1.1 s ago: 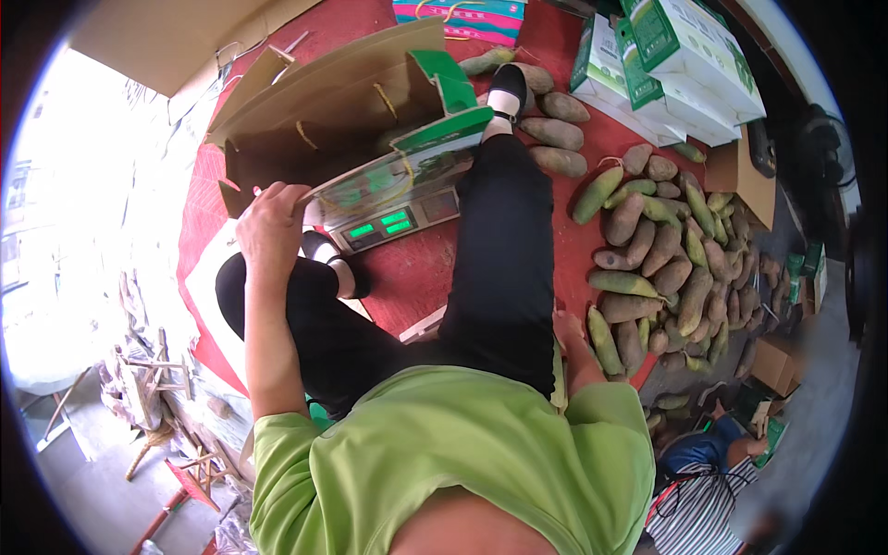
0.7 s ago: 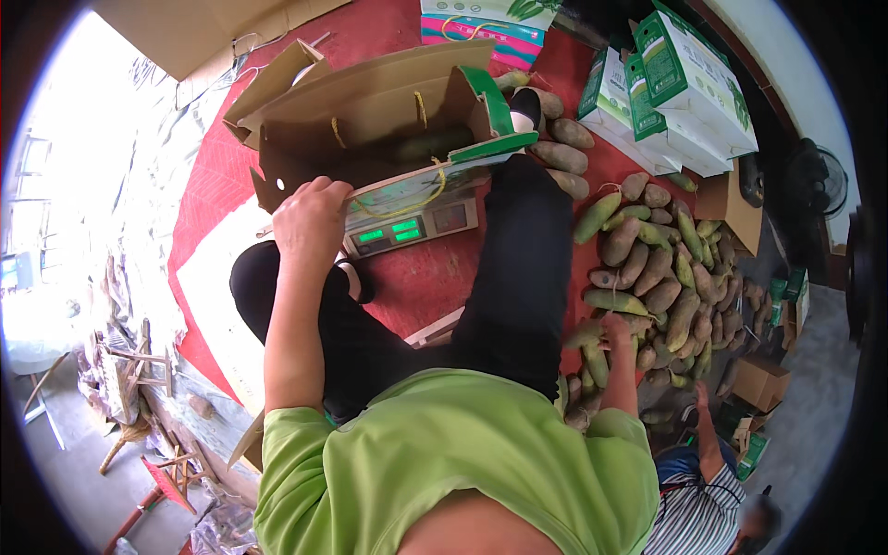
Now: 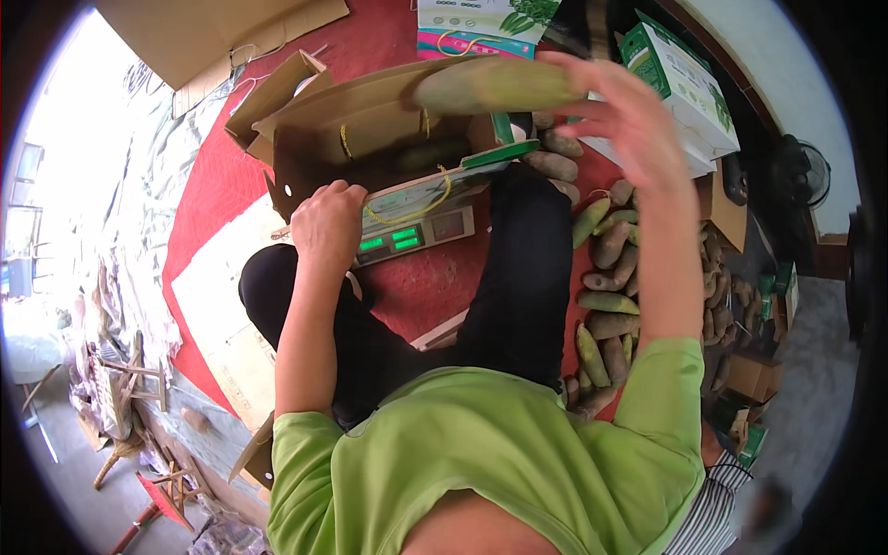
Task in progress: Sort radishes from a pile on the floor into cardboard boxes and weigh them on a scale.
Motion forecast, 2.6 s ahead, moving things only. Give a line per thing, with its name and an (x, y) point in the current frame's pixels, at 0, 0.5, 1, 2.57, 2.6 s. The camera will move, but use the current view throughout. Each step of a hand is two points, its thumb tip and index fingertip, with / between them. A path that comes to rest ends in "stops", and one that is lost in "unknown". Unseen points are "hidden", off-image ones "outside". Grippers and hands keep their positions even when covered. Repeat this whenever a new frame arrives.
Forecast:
long green-brown radish: (497, 86) (437, 94) hidden (434, 153) (434, 153)
thick green-brown radish: hidden hidden hidden (628, 119) (612, 102)
left hand: (356, 203)/(358, 198) (355, 200)/(354, 197) (347, 190)/(345, 182) (360, 224)/(368, 211) (360, 224)/(369, 211)
right hand: (591, 72)/(573, 91) (444, 89)/(440, 87) (586, 303)/(585, 305) (600, 155)/(626, 107) (584, 146)/(607, 91)

